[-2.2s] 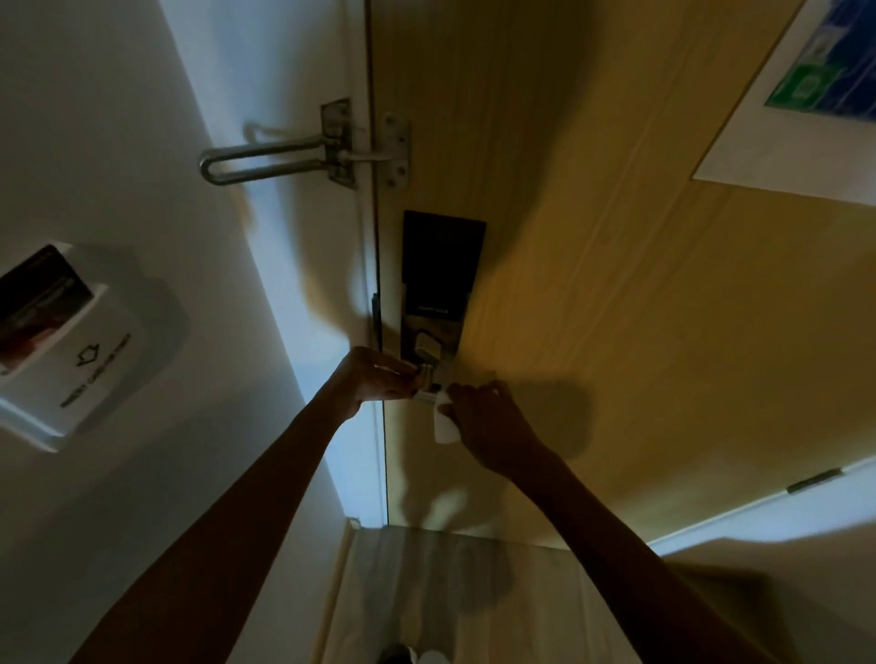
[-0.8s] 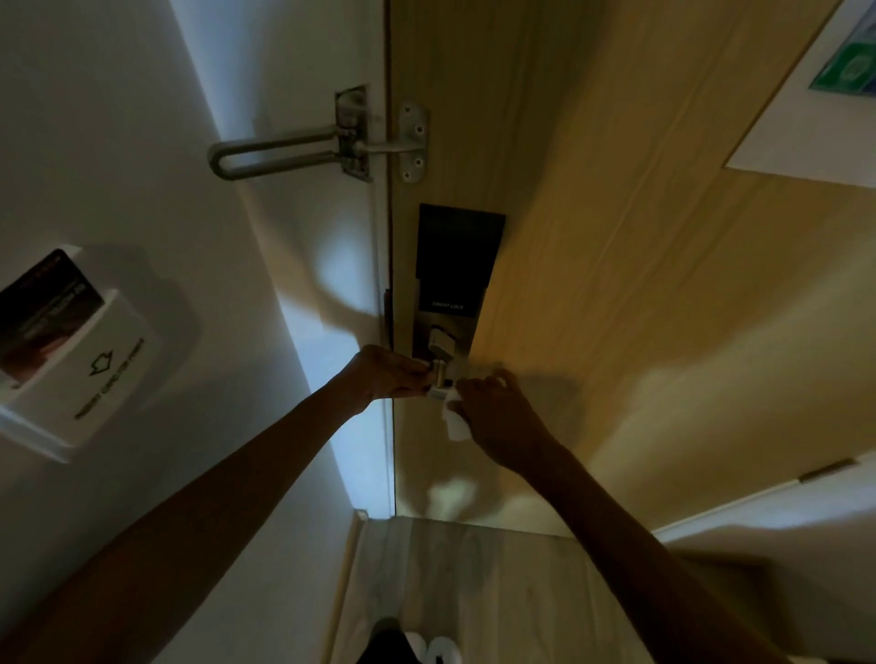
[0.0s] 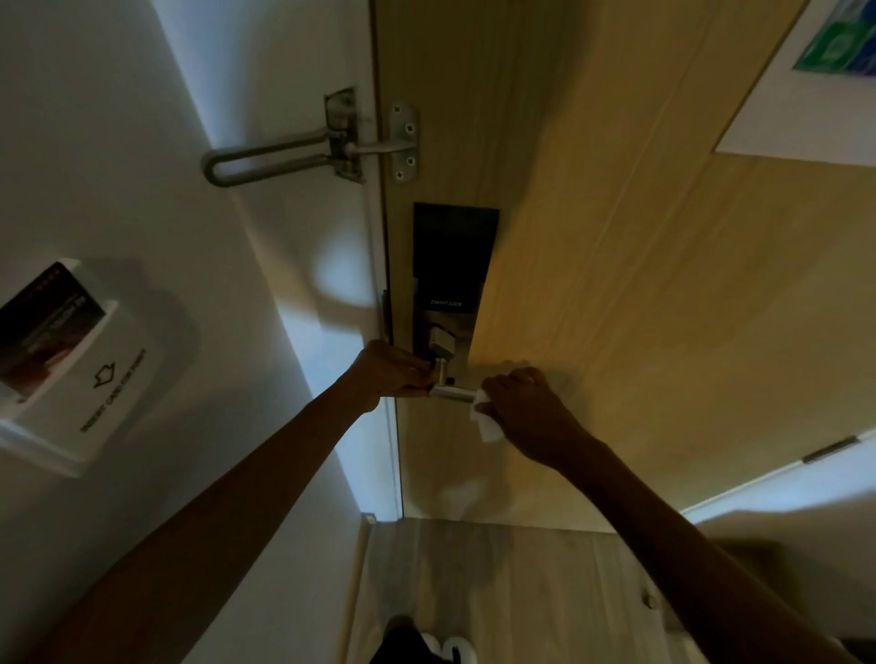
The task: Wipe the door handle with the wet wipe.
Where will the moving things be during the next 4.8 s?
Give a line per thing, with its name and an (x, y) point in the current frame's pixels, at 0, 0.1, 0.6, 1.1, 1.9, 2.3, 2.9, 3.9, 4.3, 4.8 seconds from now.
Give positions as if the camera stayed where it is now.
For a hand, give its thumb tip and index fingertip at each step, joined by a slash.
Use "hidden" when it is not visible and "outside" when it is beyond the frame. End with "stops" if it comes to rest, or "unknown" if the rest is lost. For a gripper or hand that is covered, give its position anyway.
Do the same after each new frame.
white wet wipe: (487, 416) (464, 413) (483, 415) (498, 417) (450, 414) (451, 413) (521, 421) (501, 411) (520, 403) (445, 394)
left hand: (430, 378)/(430, 369) (429, 379)/(429, 370) (432, 379)/(431, 369) (431, 379)/(429, 370) (425, 379)/(426, 369) (424, 379)/(428, 371) (424, 399)/(423, 390) (422, 385)/(430, 382) (419, 379)/(429, 382) (408, 358)/(424, 382)
right hand: (499, 427)/(487, 406) (474, 420)/(470, 401) (506, 431)/(491, 403) (510, 420)/(500, 402) (446, 398)/(454, 387) (445, 394)/(447, 386) (521, 413)/(516, 384) (488, 424)/(501, 382) (508, 400)/(502, 398) (433, 391)/(443, 392)

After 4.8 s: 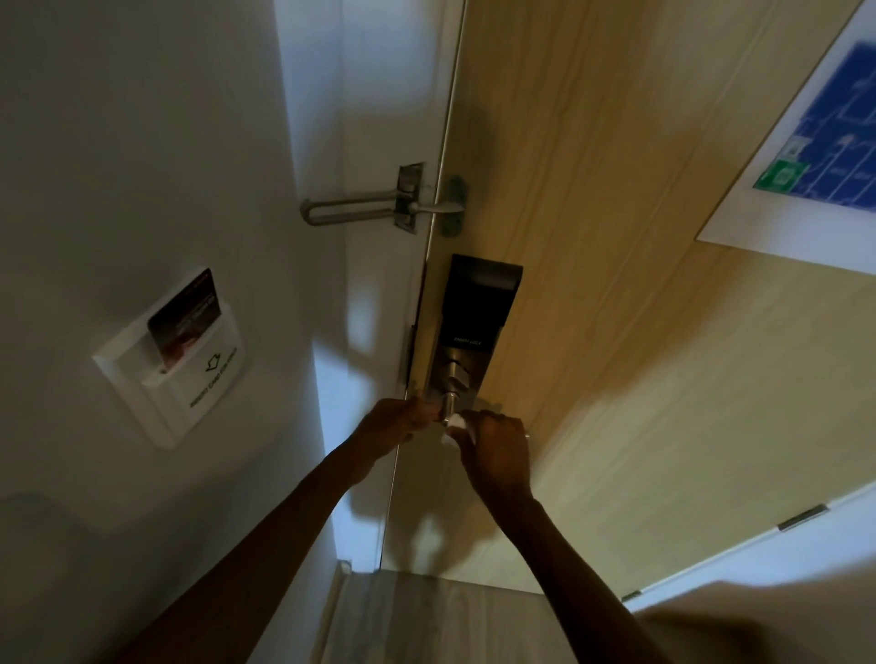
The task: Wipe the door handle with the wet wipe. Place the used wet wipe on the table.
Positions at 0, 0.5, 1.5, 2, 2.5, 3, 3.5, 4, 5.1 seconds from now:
white wet wipe: (456, 426) (444, 418) (444, 412) (465, 426) (490, 439) (571, 477) (760, 633) outside outside
left hand: (428, 388)/(437, 414) (421, 391)/(428, 394) (422, 380)/(423, 413) (436, 393)/(426, 406) (431, 402)/(434, 400) (448, 455)/(456, 461) (666, 564)/(654, 578) outside outside
right hand: (446, 422)/(454, 425) (453, 398)/(454, 395) (438, 423)/(445, 402) (466, 441)/(464, 420) (503, 433)/(502, 427) (571, 471)/(569, 471) (760, 626)/(759, 634) outside outside

